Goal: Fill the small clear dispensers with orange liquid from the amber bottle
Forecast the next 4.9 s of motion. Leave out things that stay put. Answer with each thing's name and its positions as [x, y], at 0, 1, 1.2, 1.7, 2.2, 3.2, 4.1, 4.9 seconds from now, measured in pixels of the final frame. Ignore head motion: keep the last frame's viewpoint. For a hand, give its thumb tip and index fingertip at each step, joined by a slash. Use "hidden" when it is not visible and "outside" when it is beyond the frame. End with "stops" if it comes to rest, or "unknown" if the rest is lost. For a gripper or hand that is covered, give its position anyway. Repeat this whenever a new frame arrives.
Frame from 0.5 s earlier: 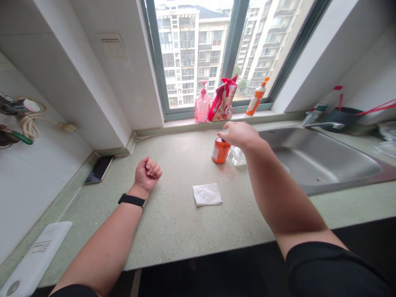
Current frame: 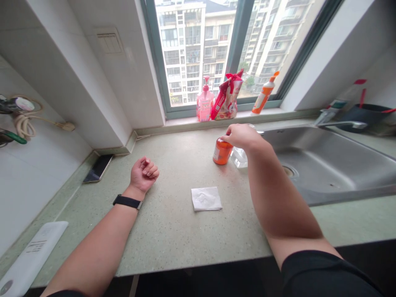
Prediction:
amber bottle: [223, 151] [183, 161] [183, 160] [183, 160] [184, 160] [149, 162] stops
black bottle cap: hidden [187, 152] [185, 152] [186, 152] [185, 153] [196, 158] [202, 161] [203, 160]
left hand: [149, 157]/[146, 165] [192, 168]/[184, 153] [189, 166]/[184, 154] [189, 166]/[183, 154] [189, 166]/[183, 155] [151, 161]/[143, 152] [148, 152]/[131, 129] [184, 189]/[183, 182]
right hand: [222, 140]/[227, 139] [184, 154]/[189, 155] [185, 155]/[185, 154] [186, 158]/[179, 149] [190, 156]/[182, 157] [196, 162]/[191, 157] [202, 164]/[199, 155] unknown

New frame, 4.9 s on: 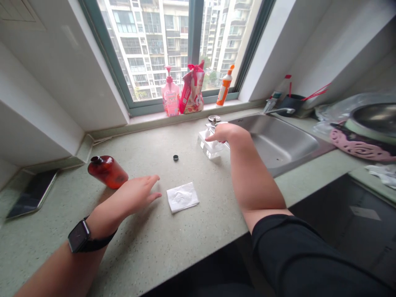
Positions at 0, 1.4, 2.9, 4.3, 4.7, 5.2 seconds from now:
white dispenser pump with tube: hidden [163, 162] [160, 163] [159, 161] [159, 159] [164, 154]
left hand: [158, 193]/[157, 185] [167, 179]/[159, 168] [163, 179]/[158, 163] [164, 179]/[157, 163] [164, 179]/[157, 164] [162, 176]/[156, 159]

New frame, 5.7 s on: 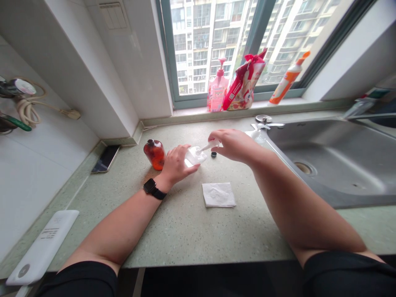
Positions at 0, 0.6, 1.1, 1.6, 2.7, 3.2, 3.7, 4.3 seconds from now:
white dispenser pump with tube: [212, 144] [222, 139] [221, 138] [219, 142] [230, 150] [229, 152] stops
right hand: [214, 149]/[209, 144] [222, 144]/[219, 139] [218, 145]/[217, 140] [218, 146]/[218, 144] [232, 155]/[229, 153] [232, 155]/[230, 156] [229, 157]/[227, 154] [215, 147]/[210, 141]

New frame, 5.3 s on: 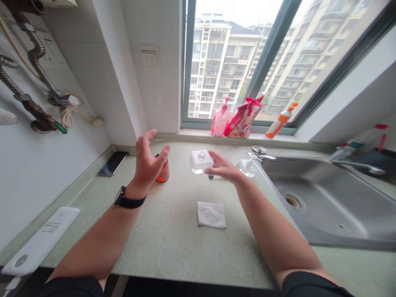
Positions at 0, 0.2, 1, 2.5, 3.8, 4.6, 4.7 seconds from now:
amber bottle: [162, 170] [162, 170] [175, 172] [181, 176] stops
left hand: [169, 150]/[157, 136] [161, 159]/[150, 150] [181, 180]/[173, 161] [189, 187]/[180, 165] stops

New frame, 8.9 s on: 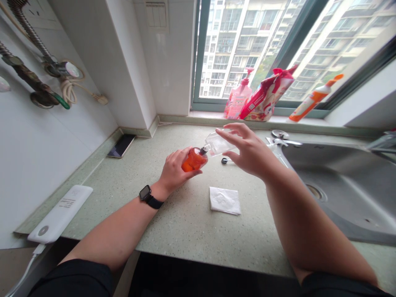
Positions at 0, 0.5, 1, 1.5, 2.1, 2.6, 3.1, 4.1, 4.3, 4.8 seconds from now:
right hand: [225, 150]/[213, 132] [226, 150]/[213, 132] [227, 151]/[214, 133] [229, 151]/[215, 134] [229, 151]/[214, 136] [231, 151]/[214, 136] [233, 152]/[214, 136] [231, 151]/[212, 135] [226, 154]/[211, 135] [220, 156]/[209, 136]

